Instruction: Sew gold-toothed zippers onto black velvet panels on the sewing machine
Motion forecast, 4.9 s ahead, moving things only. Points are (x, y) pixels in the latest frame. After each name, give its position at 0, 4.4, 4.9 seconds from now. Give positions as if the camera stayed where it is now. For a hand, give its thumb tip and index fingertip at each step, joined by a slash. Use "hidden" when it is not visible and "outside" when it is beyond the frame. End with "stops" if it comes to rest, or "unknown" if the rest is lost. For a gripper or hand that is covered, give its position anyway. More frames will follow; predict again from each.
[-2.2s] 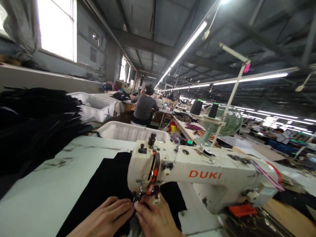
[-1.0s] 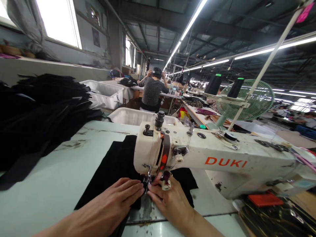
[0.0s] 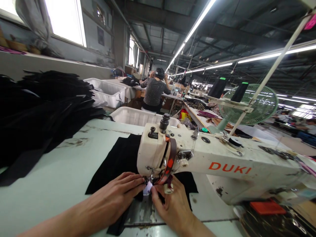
right hand: (156, 187)/(154, 194) outside outside

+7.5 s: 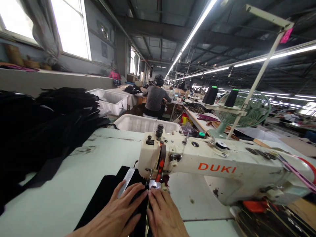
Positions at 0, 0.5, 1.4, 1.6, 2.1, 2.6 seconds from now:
black velvet panel with white label: (114, 203) (113, 201) outside hidden hidden hidden
black zipper with gold teeth: (148, 214) (148, 214) outside (155, 236) outside outside
left hand: (134, 211)/(150, 194) (135, 210)/(151, 195) outside outside/(114, 231) outside outside
right hand: (147, 207)/(147, 192) (148, 207)/(148, 190) outside outside outside outside

